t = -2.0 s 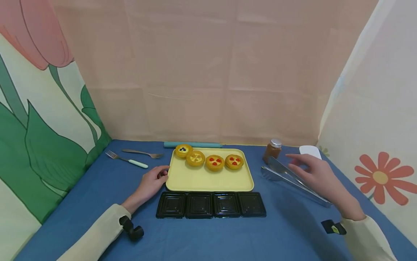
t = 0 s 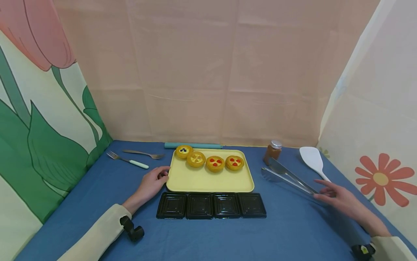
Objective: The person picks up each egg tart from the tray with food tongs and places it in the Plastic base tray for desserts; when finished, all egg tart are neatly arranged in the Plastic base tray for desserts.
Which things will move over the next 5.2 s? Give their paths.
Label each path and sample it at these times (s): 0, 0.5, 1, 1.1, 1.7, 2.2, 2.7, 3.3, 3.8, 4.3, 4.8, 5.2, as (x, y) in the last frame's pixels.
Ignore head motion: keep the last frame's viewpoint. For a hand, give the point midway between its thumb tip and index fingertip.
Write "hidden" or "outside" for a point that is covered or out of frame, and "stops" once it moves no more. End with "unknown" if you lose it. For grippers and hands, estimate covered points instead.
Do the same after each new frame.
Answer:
metal food tongs: (292, 180) (292, 180) (291, 178) (291, 178) (291, 178) (291, 179) (286, 179) (275, 175) (265, 172) (259, 169) (257, 169) (255, 168)
right hand: (312, 189) (301, 186) (294, 185) (294, 184) (294, 184) (295, 185) (290, 184) (279, 179) (272, 176) (265, 172) (262, 171) (262, 171)

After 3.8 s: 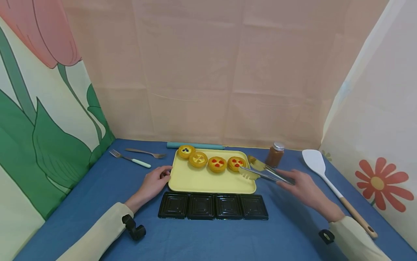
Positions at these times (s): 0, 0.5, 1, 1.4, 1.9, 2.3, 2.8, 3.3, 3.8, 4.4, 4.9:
metal food tongs: (268, 173) (262, 171) (259, 170) (258, 169) (258, 169) (258, 169) (260, 168) (264, 169) (269, 176) (273, 184) (276, 192)
egg tart with red topping: (237, 164) (237, 164) (237, 164) (237, 164) (236, 164) (236, 164) (237, 163) (240, 163) (241, 168) (243, 175) (244, 182)
right hand: (274, 177) (267, 174) (264, 172) (264, 173) (264, 174) (264, 174) (266, 174) (271, 176) (274, 181) (279, 190) (282, 199)

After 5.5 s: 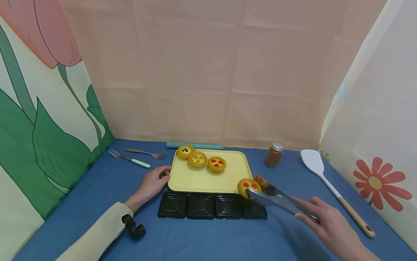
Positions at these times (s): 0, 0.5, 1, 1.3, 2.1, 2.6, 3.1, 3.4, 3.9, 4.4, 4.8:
metal food tongs: (281, 200) (285, 207) (285, 210) (285, 211) (285, 200) (276, 190) (264, 181) (258, 177) (248, 173) (242, 171) (239, 170)
egg tart with red topping: (249, 188) (251, 197) (252, 200) stops
right hand: (290, 209) (295, 216) (295, 220) (295, 220) (292, 208) (281, 197) (270, 187) (264, 182) (253, 179) (248, 176) (245, 173)

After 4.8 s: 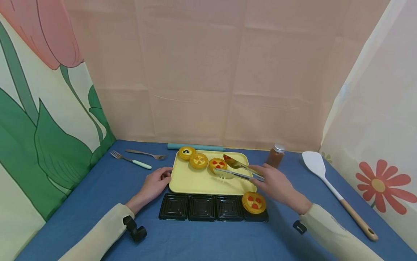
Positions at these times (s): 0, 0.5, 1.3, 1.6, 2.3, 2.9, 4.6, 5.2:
metal food tongs: (240, 171) (238, 169) (238, 169) (238, 169) (242, 171) (250, 183) (259, 208) (262, 203)
egg tart with red topping: (218, 166) (218, 166) (218, 166) (218, 167) (220, 167) (223, 176) (228, 201) (229, 202)
right hand: (246, 174) (244, 174) (244, 176) (245, 176) (250, 179) (259, 191) (267, 214) (271, 209)

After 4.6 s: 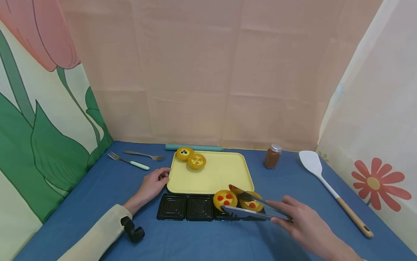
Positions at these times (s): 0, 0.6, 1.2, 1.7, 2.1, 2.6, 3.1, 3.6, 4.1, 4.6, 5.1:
metal food tongs: (257, 207) (260, 202) (254, 188) (241, 176) (234, 172) (225, 168) (222, 165) (218, 165) stops
right hand: (264, 213) (268, 208) (263, 194) (248, 182) (240, 178) (232, 172) (226, 168) (222, 168) stops

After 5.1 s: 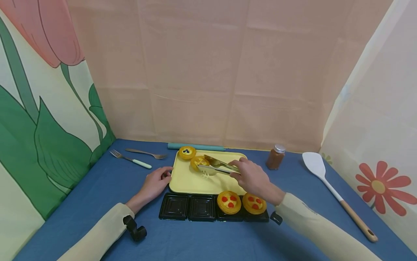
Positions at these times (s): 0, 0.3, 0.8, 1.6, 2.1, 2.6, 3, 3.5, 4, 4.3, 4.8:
metal food tongs: (221, 167) (224, 167) (227, 175) (233, 196) (234, 204) (235, 204) (235, 201) (234, 189) (227, 175) (224, 167) (218, 161)
egg tart with yellow topping: (199, 163) (201, 162) (201, 168) (201, 189) (201, 199) (204, 203) stops
right hand: (226, 171) (229, 172) (234, 181) (242, 202) (244, 210) (245, 210) (245, 207) (242, 197) (235, 182) (230, 172) (222, 164)

